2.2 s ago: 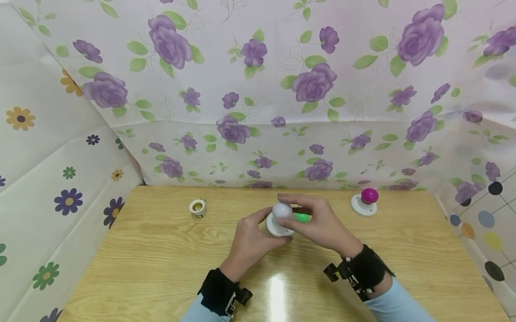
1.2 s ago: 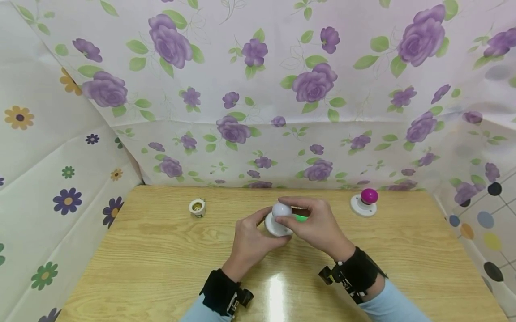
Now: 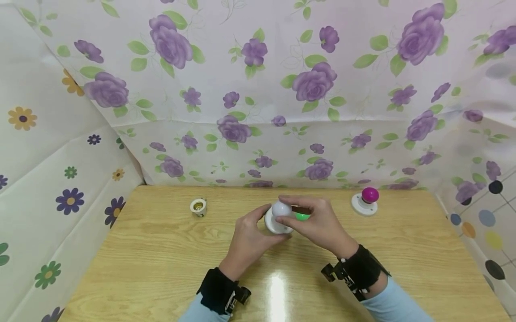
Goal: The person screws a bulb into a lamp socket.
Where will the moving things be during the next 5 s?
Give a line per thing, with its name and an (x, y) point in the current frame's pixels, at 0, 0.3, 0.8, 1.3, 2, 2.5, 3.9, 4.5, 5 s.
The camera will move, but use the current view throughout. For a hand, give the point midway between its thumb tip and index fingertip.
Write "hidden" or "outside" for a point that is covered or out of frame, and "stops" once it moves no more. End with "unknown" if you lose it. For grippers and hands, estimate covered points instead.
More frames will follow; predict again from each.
white light bulb: (281, 209) (283, 209) (270, 200) (273, 201) (277, 202) (280, 205) (332, 189) (333, 191) (334, 193)
wide round white lamp socket: (277, 223) (278, 222) (271, 212) (277, 214) (280, 217) (281, 218) (329, 203) stops
left hand: (279, 218) (278, 218) (269, 211) (273, 212) (274, 215) (275, 215) (253, 210) (255, 214) (256, 216)
right hand: (277, 209) (279, 208) (289, 202) (286, 211) (280, 216) (280, 217) (329, 202) (331, 205) (329, 206)

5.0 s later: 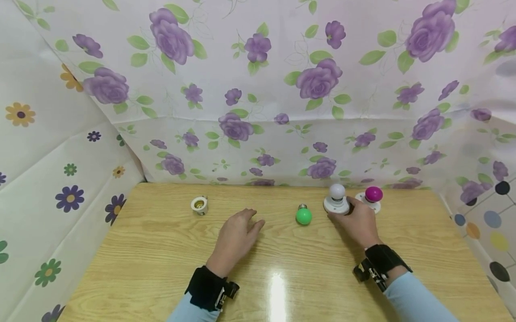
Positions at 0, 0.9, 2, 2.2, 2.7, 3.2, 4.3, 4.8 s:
small white socket with brass interior: (199, 205) (199, 205) (199, 205) (199, 205) (200, 204) (201, 204) (243, 208) (260, 214)
left hand: (257, 215) (258, 218) (200, 194) (198, 195) (200, 200) (204, 205) (245, 206) (262, 213)
right hand: (331, 206) (333, 207) (313, 201) (310, 205) (308, 209) (308, 210) (301, 209) (298, 215)

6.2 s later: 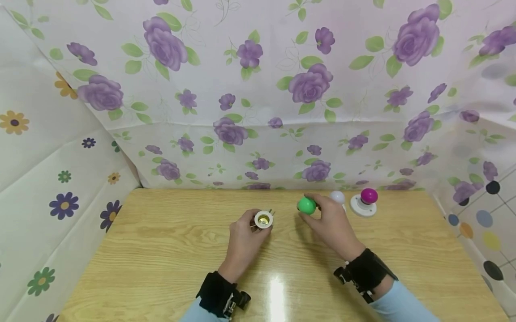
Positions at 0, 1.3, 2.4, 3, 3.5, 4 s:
green light bulb: (306, 206) (278, 216) stops
small white socket with brass interior: (264, 219) (270, 224) (271, 227) stops
left hand: (264, 217) (272, 221) stops
right hand: (298, 204) (272, 215) stops

